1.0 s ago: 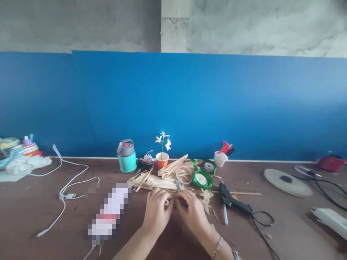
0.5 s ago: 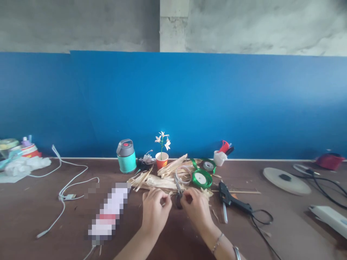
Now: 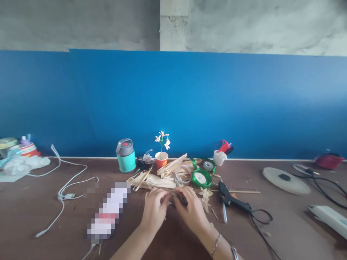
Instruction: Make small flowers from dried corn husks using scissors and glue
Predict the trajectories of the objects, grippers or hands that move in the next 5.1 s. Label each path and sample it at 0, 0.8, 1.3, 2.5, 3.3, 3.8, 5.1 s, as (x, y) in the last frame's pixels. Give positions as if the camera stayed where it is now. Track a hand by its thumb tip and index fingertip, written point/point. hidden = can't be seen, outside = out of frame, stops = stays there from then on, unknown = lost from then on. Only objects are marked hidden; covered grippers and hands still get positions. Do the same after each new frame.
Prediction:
small husk petal: (172, 193) (155, 218) stops
oval husk petal: hidden hidden hidden (172, 197) (170, 194) (171, 193) (176, 228)
left hand: (168, 194)/(172, 196) (162, 192)/(165, 196) (159, 196)/(166, 195) (168, 202)/(169, 208) (161, 194)/(164, 197) (164, 192)/(167, 195) (150, 182)/(150, 182)
right hand: (178, 197)/(175, 192) (180, 198)/(177, 202) (172, 215)/(168, 219) (179, 203)/(177, 210) (180, 197)/(178, 204) (179, 197)/(175, 202) (185, 197)/(183, 184)

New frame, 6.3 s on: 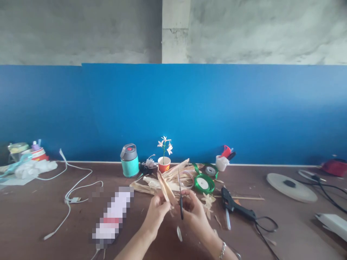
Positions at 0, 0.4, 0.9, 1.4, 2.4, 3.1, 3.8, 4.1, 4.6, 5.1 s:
black-handled scissors: (181, 197) (181, 198) (175, 211) (175, 211) (174, 212) (174, 211) (174, 211) (173, 210) (174, 211) (175, 214)
tapered corn husk piece: (166, 188) (159, 190) (145, 185) (147, 186) (146, 184) (147, 185) (147, 183) (146, 183) (147, 182) (149, 180)
left hand: (174, 203)/(175, 201) (172, 194)/(171, 196) (158, 183)/(156, 189) (159, 184)/(157, 190) (158, 184)/(156, 192) (159, 184)/(158, 191) (158, 183)/(161, 186) (157, 183)/(160, 186) (158, 183)/(161, 185) (159, 186)/(161, 188)
right hand: (174, 206)/(180, 196) (173, 208)/(178, 196) (171, 218)/(172, 216) (170, 219)/(171, 217) (169, 221)/(172, 220) (169, 219)/(172, 218) (168, 218)/(172, 218) (168, 218)/(172, 219) (168, 221)/(172, 222) (171, 226)/(173, 226)

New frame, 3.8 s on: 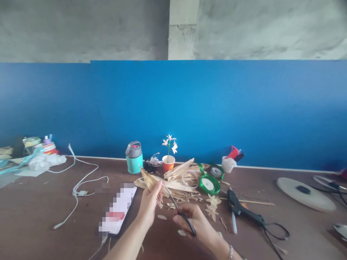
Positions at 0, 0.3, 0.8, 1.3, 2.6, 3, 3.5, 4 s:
right hand: (172, 217)/(176, 218) (172, 217)/(176, 218) (172, 221)/(176, 222) (175, 225)/(177, 225) stops

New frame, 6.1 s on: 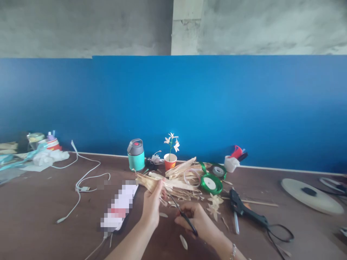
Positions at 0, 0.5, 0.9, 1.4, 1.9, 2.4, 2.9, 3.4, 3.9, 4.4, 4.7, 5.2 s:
black-handled scissors: (181, 212) (181, 211) (181, 212) (181, 212) (182, 213) (183, 212) (183, 213) (183, 213) (183, 213) (192, 205) (194, 196) (193, 196)
tapered corn husk piece: (149, 183) (149, 184) (149, 185) (149, 185) (149, 180) (151, 176) (158, 178) (158, 178) (158, 178) (151, 177) (152, 177) (150, 181)
left hand: (162, 181)/(165, 180) (162, 181)/(164, 179) (161, 181)/(164, 178) (162, 181)/(164, 178) (160, 179)/(162, 180) (159, 178)/(160, 179) (166, 184)/(166, 184) (167, 185)/(166, 185) (168, 184)/(167, 186) (160, 178)/(158, 185) (157, 182)/(150, 172) (160, 193)/(165, 193)
right hand: (174, 220)/(178, 219) (174, 220)/(178, 219) (175, 220)/(178, 220) (175, 221)/(179, 222) (176, 224)/(179, 222) (181, 225)/(182, 226) (179, 224)/(181, 225) (179, 224)/(181, 224) (178, 223)/(181, 223) (188, 206)/(192, 202) (194, 201)/(197, 195) (192, 206)/(196, 195)

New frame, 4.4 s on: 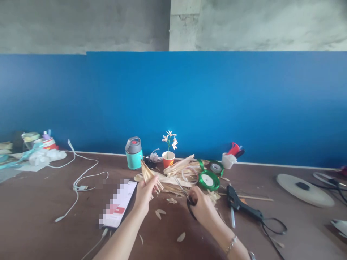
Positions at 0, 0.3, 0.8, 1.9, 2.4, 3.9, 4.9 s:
black-handled scissors: (190, 201) (191, 192) (191, 192) (190, 195) (190, 197) (186, 190) (186, 190)
tapered corn husk piece: (148, 175) (150, 175) (148, 178) (152, 187) stops
narrow husk petal: (158, 214) (158, 214) (158, 214) (158, 214) hidden (177, 202) (179, 198)
left hand: (158, 176)/(156, 182) (155, 179)/(148, 170) (159, 190)/(163, 190) (164, 193)/(170, 197) (175, 206)/(175, 207) (173, 205)/(175, 202) (176, 201)/(177, 204)
right hand: (185, 203)/(190, 198) (192, 198)/(195, 191) (190, 202)/(194, 191) (186, 205)/(194, 205) (186, 207)/(191, 202) (177, 209)/(173, 205) (179, 198)/(179, 205)

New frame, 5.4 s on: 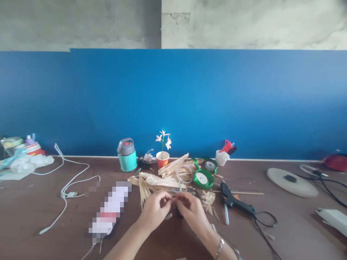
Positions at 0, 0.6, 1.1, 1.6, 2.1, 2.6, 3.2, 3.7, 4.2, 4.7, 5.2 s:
right hand: (177, 201)/(174, 199) (182, 206)/(179, 204) (178, 198)/(177, 202) (176, 199)/(181, 206) (179, 200)/(176, 204) (178, 204)/(177, 209) (180, 203)/(179, 209) (180, 198)/(177, 202) (180, 203)/(178, 208) (189, 192)/(185, 194) (179, 202)/(177, 205)

